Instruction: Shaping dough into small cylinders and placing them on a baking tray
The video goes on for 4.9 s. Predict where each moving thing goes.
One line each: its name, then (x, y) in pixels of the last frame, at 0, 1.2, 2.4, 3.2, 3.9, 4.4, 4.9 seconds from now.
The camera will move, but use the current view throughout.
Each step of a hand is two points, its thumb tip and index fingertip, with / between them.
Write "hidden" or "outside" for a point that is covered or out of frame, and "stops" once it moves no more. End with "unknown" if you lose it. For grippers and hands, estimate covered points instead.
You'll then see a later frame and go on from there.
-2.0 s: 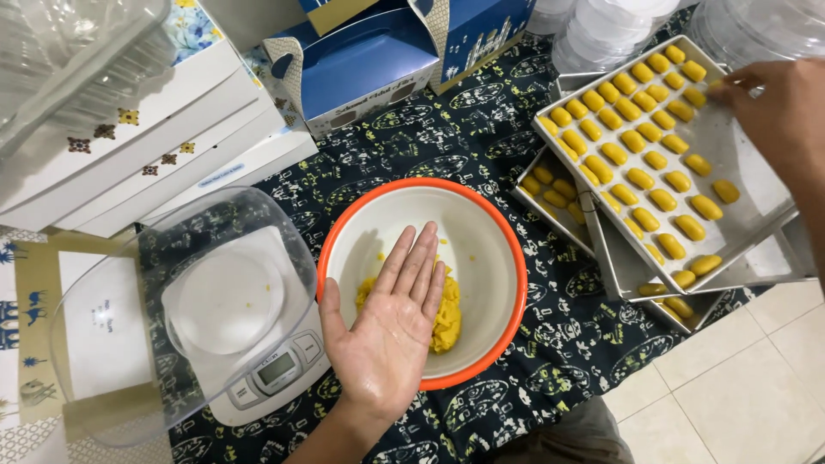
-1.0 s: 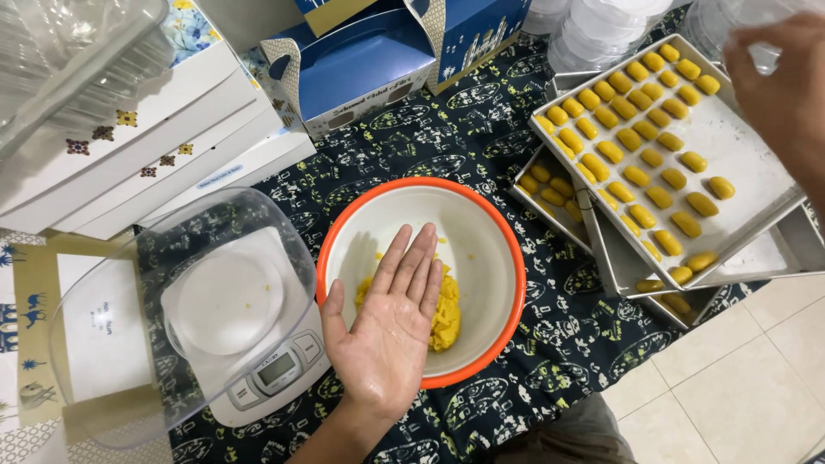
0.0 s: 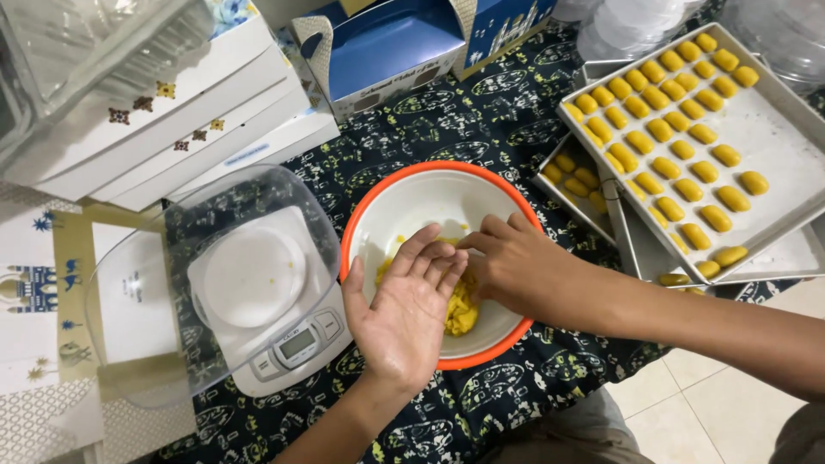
small yellow dough piece: hidden hidden (417, 293) (399, 302) (396, 300) (403, 297) (403, 303)
left hand: (356, 258)/(435, 227) (356, 258)/(424, 227) (357, 250)/(430, 215) (345, 254)/(415, 217) (338, 253)/(413, 212) (351, 250)/(421, 214) (353, 249)/(426, 216)
right hand: (474, 299)/(470, 266) (475, 240)/(473, 248) (428, 299)/(416, 289) (464, 260)/(445, 242) (464, 229)/(458, 231) (427, 285)/(402, 284) (424, 289)/(393, 281)

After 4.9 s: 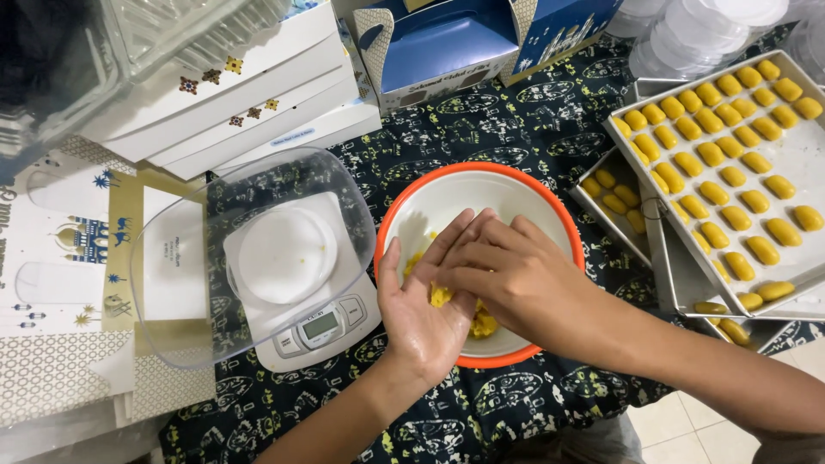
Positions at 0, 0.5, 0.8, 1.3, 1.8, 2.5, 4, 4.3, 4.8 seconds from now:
small yellow dough piece: (440, 295) (442, 292) (441, 293) (440, 291) (439, 296) (438, 297) (435, 308) (443, 319) (444, 320)
right hand: (462, 284)/(432, 272) (477, 270)/(456, 269) (471, 278)/(454, 278) (466, 268)/(461, 264) (449, 302)/(443, 279) (449, 298)/(442, 286) (456, 321)/(428, 297) (488, 311)/(420, 303) (461, 309)/(436, 305)

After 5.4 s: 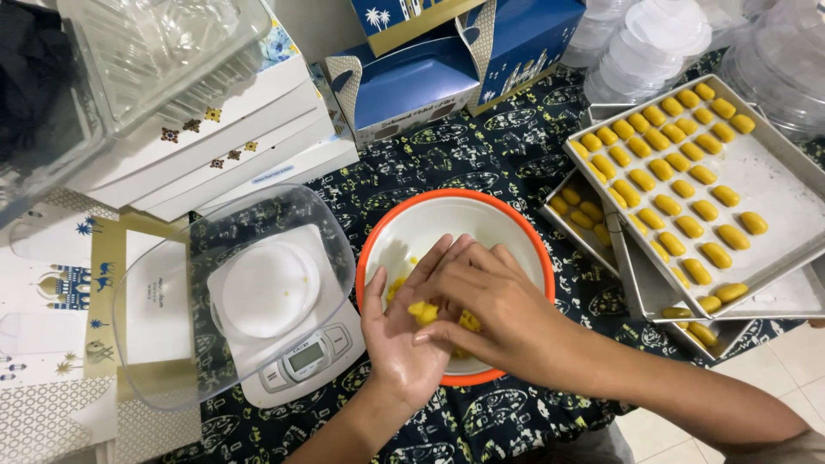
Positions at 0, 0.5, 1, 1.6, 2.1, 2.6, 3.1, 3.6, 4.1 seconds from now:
small yellow dough piece: (423, 312) (427, 315) hidden hidden hidden (430, 329) (427, 323) (417, 323) (430, 311)
right hand: (417, 346)/(417, 308) (415, 343)/(424, 302) (407, 342)/(405, 310) (431, 335)/(416, 325) (419, 336)/(413, 316) (446, 328)/(420, 317) (427, 339)/(419, 311) (428, 362)/(410, 309) (447, 345)/(429, 301)

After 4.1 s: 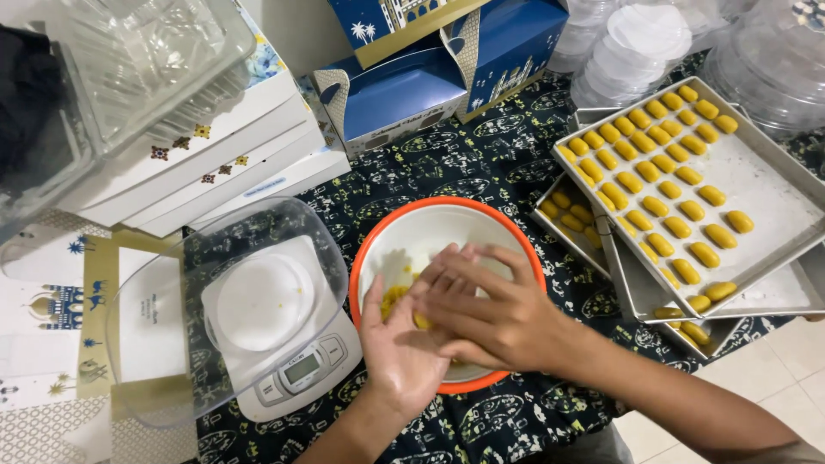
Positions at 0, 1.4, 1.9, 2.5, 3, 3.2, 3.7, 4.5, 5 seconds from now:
small yellow dough piece: (421, 320) hidden (422, 325) (426, 328) (427, 304) (427, 295) (417, 296) hidden hidden
left hand: (379, 272)/(447, 248) (369, 276)/(444, 248) (384, 272)/(448, 245) (393, 274)/(448, 244) (400, 271)/(454, 248) (394, 275)/(445, 247) stops
right hand: (437, 354)/(419, 310) (461, 386)/(430, 333) (459, 434)/(407, 352) (462, 442)/(418, 356) (448, 379)/(404, 278) (459, 357)/(419, 269) (442, 362)/(406, 278) (458, 426)/(428, 339) (453, 414)/(408, 299)

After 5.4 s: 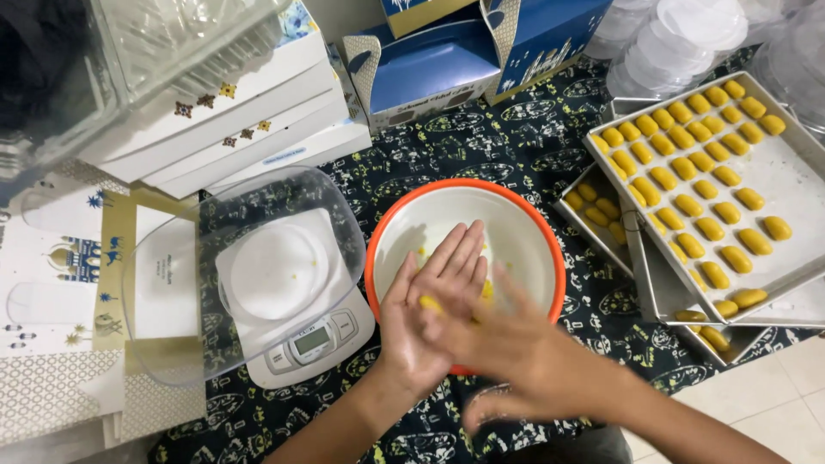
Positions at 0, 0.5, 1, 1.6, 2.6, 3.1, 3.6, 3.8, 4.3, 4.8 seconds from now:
small yellow dough piece: (431, 304) (444, 305) (444, 306) (443, 301) (764, 161) (741, 164) stops
left hand: (415, 251)/(466, 223) (417, 248)/(470, 235) (422, 247)/(471, 238) (410, 249)/(466, 222) (415, 247)/(464, 218) (417, 246)/(466, 217) (417, 245)/(468, 216) (417, 246)/(469, 217) (405, 249)/(452, 213) (403, 248)/(453, 212)
right hand: (459, 429)/(422, 325) (456, 314)/(431, 280) (458, 310)/(436, 286) (441, 335)/(443, 286) (763, 169)/(773, 163) (739, 172)/(751, 168) (742, 171)/(754, 171) (741, 172)/(753, 172) (633, 208)/(629, 162) (497, 274)/(487, 260)

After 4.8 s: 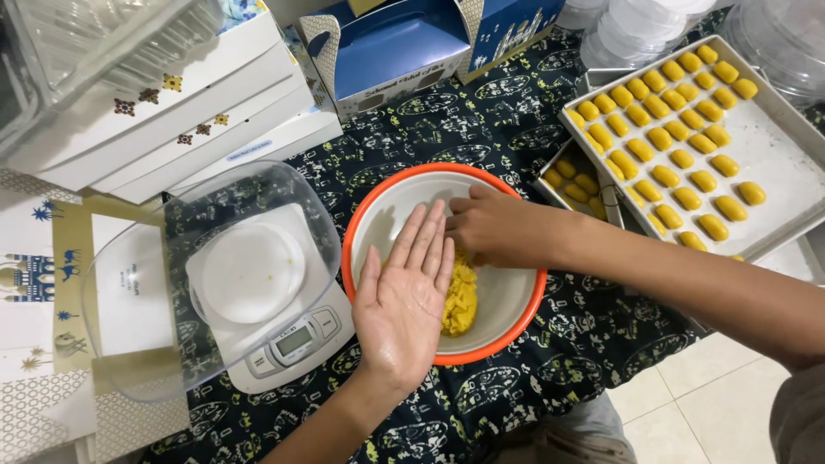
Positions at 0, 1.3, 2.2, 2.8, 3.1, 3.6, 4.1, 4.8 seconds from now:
small yellow dough piece: hidden (452, 206) (399, 295) (398, 295) (399, 295) (399, 294) (399, 293) (405, 290)
right hand: (477, 262)/(466, 248) (457, 214)/(449, 201) (492, 192)/(444, 194) (466, 252)/(456, 239) (450, 244)/(458, 240) (453, 244)/(455, 243) (458, 240)/(478, 239) (420, 290)/(401, 273)

